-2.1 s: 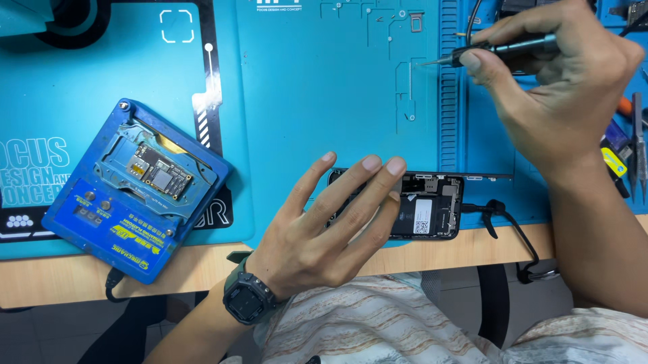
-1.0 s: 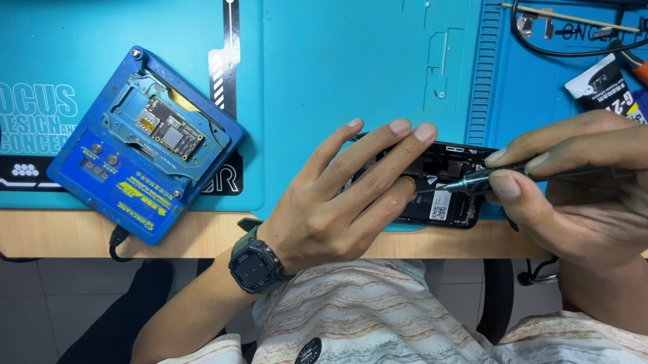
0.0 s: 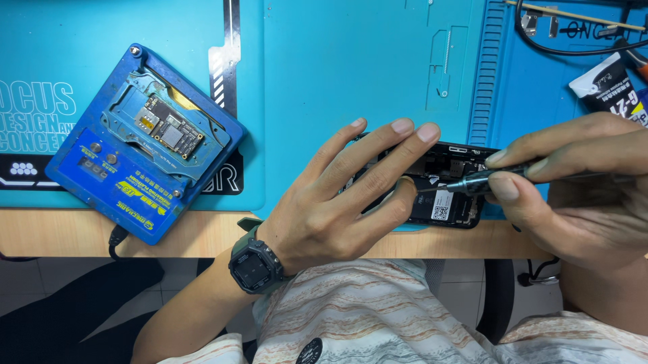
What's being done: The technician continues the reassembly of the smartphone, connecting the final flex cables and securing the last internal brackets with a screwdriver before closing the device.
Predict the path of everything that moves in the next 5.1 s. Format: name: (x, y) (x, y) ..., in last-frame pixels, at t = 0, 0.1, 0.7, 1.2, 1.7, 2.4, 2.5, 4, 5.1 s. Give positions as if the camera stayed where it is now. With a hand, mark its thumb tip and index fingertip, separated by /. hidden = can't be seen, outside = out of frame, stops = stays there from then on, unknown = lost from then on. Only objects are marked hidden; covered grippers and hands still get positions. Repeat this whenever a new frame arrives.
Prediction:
black precision screwdriver: (491, 179) (491, 178) (491, 178) (490, 177) (494, 180) (451, 165) (451, 164) (488, 181) (490, 181)
black smartphone: (425, 186) (425, 186) (425, 187) (425, 186) (424, 189) (414, 190) stops
left hand: (419, 190)/(406, 193) (419, 191)/(404, 195) (418, 190)/(404, 192) (415, 191)/(406, 190) (419, 194)/(429, 174) (408, 181)/(432, 149) (408, 181)/(435, 149) (410, 181)/(399, 184) (405, 183)/(395, 184)
right hand: (491, 186)/(529, 184) (491, 186)/(528, 184) (488, 186)/(526, 182) (488, 186)/(525, 181) (485, 195)/(520, 192) (428, 177)/(461, 172) (430, 172)/(460, 170) (489, 189)/(527, 193) (494, 190)/(532, 199)

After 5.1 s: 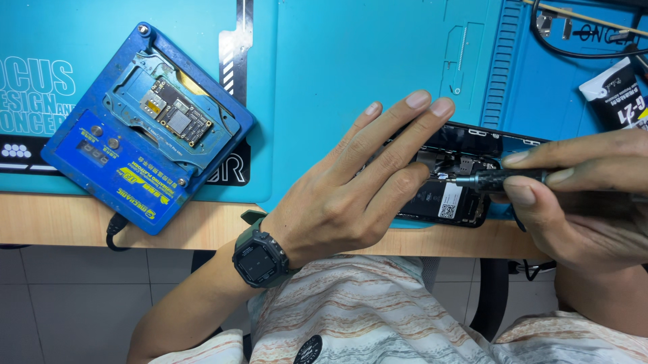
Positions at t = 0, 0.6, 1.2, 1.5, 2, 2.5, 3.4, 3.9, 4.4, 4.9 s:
black precision screwdriver: (503, 179) (502, 179) (482, 164) (470, 158) (468, 156) (467, 156) (445, 160) (440, 163) (438, 150) (436, 156)
black smartphone: (429, 184) (429, 184) (430, 186) (430, 186) (429, 184) (429, 184) (427, 200) (416, 217) (421, 214) (422, 217)
left hand: (424, 177)/(411, 179) (427, 178)/(415, 175) (425, 181)/(450, 148) (429, 174)/(456, 143) (430, 175)/(456, 140) (430, 176)/(456, 141) (412, 160)/(429, 177) (394, 165)/(426, 198) (418, 175)/(422, 198) (422, 175)/(422, 205)
right hand: (508, 188)/(545, 198) (507, 189)/(546, 198) (470, 183)/(492, 177) (448, 161)/(486, 167) (448, 159)/(480, 163) (448, 156)/(477, 163) (437, 176)/(453, 154) (421, 173)/(440, 147) (425, 159)/(457, 143) (425, 166)/(445, 139)

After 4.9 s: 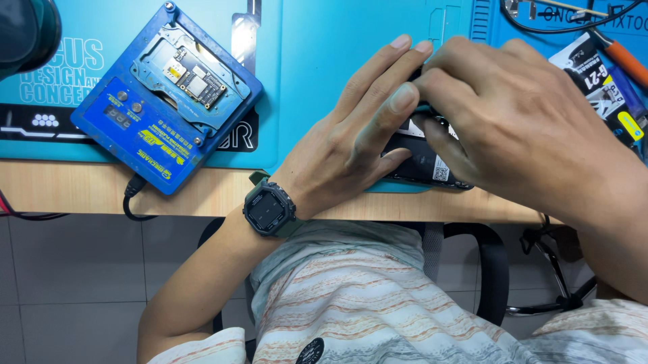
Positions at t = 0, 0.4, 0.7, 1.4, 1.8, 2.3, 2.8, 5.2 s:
black smartphone: (415, 152) (419, 153) (424, 156) (423, 159) (423, 157) (424, 158) (424, 158) (438, 131)
left hand: (414, 131)/(411, 102) (417, 136)/(415, 102) (413, 144)/(416, 101) (415, 149)/(416, 103) (416, 148)/(416, 100) (414, 148)/(414, 101) (416, 144)/(416, 101) (424, 137)/(435, 83)
right hand: (416, 118)/(432, 88) (398, 112)/(438, 95) (417, 120)/(432, 97) (433, 121)/(433, 91) (424, 120)/(436, 89) (423, 113)/(430, 91) (411, 114)/(439, 92) unknown

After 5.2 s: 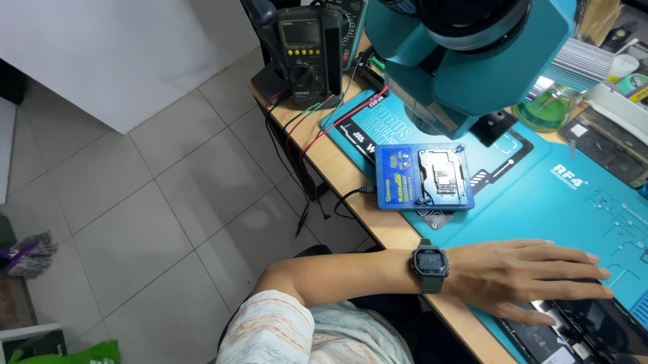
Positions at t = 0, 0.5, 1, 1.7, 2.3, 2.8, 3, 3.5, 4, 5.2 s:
black precision screwdriver: hidden hidden hidden outside outside outside outside (629, 361) (627, 362) outside
black smartphone: (577, 332) (569, 316) (560, 299) (598, 328) (582, 316) (583, 316) (583, 313) (585, 310) stops
left hand: (557, 330)/(602, 296) (554, 332)/(593, 303) (558, 298)/(581, 281) (574, 316)/(586, 312) (579, 317)/(577, 305) (578, 312)/(575, 306) (579, 304)/(571, 305) (579, 298)/(570, 302) (578, 299)/(567, 303) (575, 291)/(586, 296)

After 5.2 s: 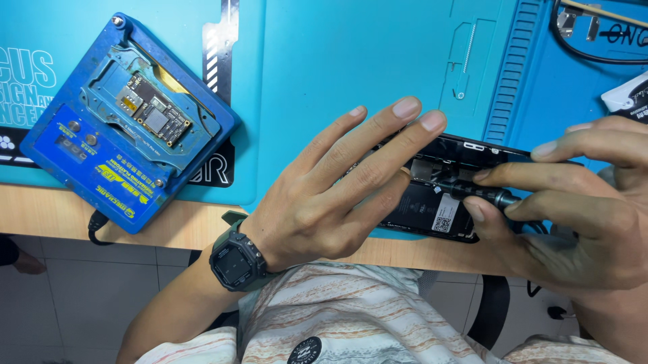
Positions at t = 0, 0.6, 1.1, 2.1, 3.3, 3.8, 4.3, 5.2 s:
black precision screwdriver: (486, 195) (479, 195) (425, 205) (442, 223) hidden (619, 196) (569, 196) (569, 196)
black smartphone: (423, 194) (418, 194) (406, 207) (399, 228) (406, 224) (439, 213) (436, 202) (420, 201)
left hand: (403, 178)/(421, 166) (404, 176)/(432, 158) (411, 188)/(408, 183) (393, 187)/(410, 195) (421, 202)/(436, 205) (385, 237)/(404, 250) (389, 249)/(387, 246) (366, 234)/(350, 130)
right hand: (472, 211)/(524, 224) (471, 211)/(515, 216) (446, 225)/(444, 198) (424, 207)/(454, 177) (561, 212)/(587, 169) (595, 202)/(644, 200) (528, 239)/(578, 208) (392, 245)/(418, 153)

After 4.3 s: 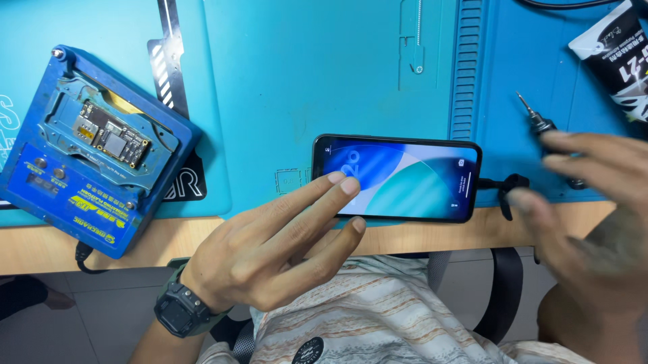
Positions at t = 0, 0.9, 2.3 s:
black smartphone: (396, 179) (381, 181) (394, 180)
left hand: (355, 235)/(352, 231) (337, 223)/(286, 119) (363, 220)/(369, 118)
right hand: (510, 204)/(554, 163) (370, 231)/(370, 132) (430, 252)/(470, 199)

